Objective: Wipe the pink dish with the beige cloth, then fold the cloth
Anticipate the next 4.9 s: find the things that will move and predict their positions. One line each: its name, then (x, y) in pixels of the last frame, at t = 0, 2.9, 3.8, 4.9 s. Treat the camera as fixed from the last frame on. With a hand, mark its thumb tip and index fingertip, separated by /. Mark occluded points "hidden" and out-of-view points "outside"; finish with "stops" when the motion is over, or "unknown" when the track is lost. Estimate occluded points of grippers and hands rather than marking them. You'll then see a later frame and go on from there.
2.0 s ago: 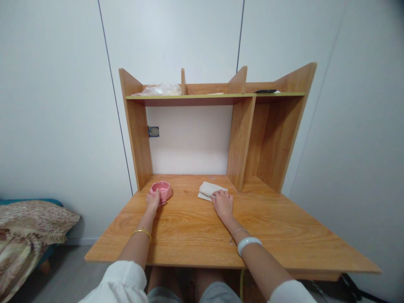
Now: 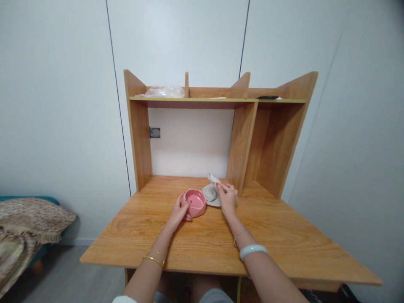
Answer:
beige cloth: (212, 192) (213, 204) stops
left hand: (190, 202)/(184, 195) (199, 210)/(186, 193) (197, 211)/(186, 192) unknown
right hand: (219, 186)/(217, 186) (205, 201)/(210, 191) (204, 201)/(209, 190) (207, 201)/(210, 189)

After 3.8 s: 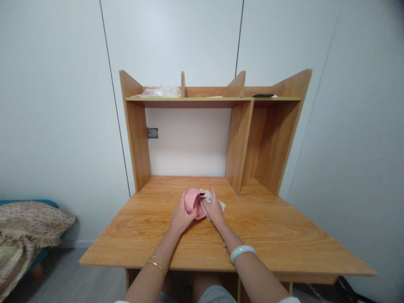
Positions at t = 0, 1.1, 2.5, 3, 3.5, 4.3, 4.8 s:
pink dish: (195, 203) hidden (194, 203) (193, 198) (194, 201) (188, 202) (177, 193)
beige cloth: (211, 202) (211, 205) (208, 206) (207, 206) (208, 206) (205, 204) (206, 208)
right hand: (203, 200)/(208, 188) (206, 199)/(209, 188) (203, 200)/(207, 187) (203, 200)/(208, 187) (206, 202)/(208, 188) (208, 195)/(211, 188) (194, 192)/(196, 191)

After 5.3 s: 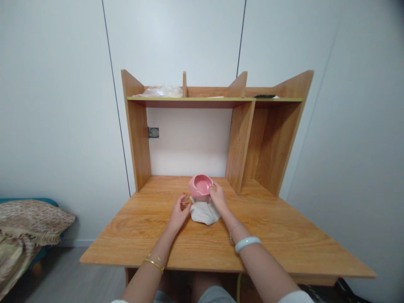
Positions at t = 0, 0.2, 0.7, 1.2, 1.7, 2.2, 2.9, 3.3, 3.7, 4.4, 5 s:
pink dish: (201, 188) (223, 189) (227, 191) (233, 194) stops
beige cloth: (205, 212) (205, 212) (205, 212) (201, 207) (210, 203) (218, 210) (190, 210) (190, 210) (195, 212) (192, 210) (191, 202)
left hand: (191, 204)/(187, 196) (190, 209)/(192, 204) (191, 211)/(195, 208) (187, 210)/(189, 199) (187, 213)/(192, 203) (191, 206)/(196, 207) (165, 211)/(168, 210) (163, 214)/(169, 209) (162, 214)/(169, 209) (167, 207)/(170, 205) (168, 186)/(168, 186)
right hand: (210, 187)/(208, 182) (231, 190)/(229, 189) unknown

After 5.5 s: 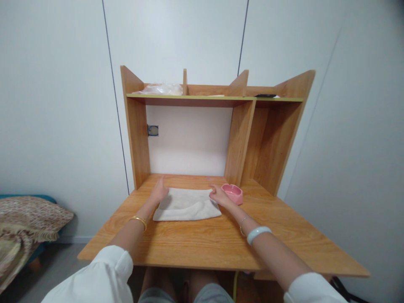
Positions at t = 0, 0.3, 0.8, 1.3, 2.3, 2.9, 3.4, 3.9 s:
beige cloth: (187, 205) (187, 204) (189, 205) (189, 202) (192, 207) (195, 208) (196, 205) (180, 207)
left hand: (167, 189)/(167, 181) (168, 211)/(168, 208) (168, 206)/(165, 207) (162, 205)/(165, 201) (166, 195)/(166, 196) (186, 203)/(189, 203) (199, 211)/(202, 207) (160, 192)/(163, 192)

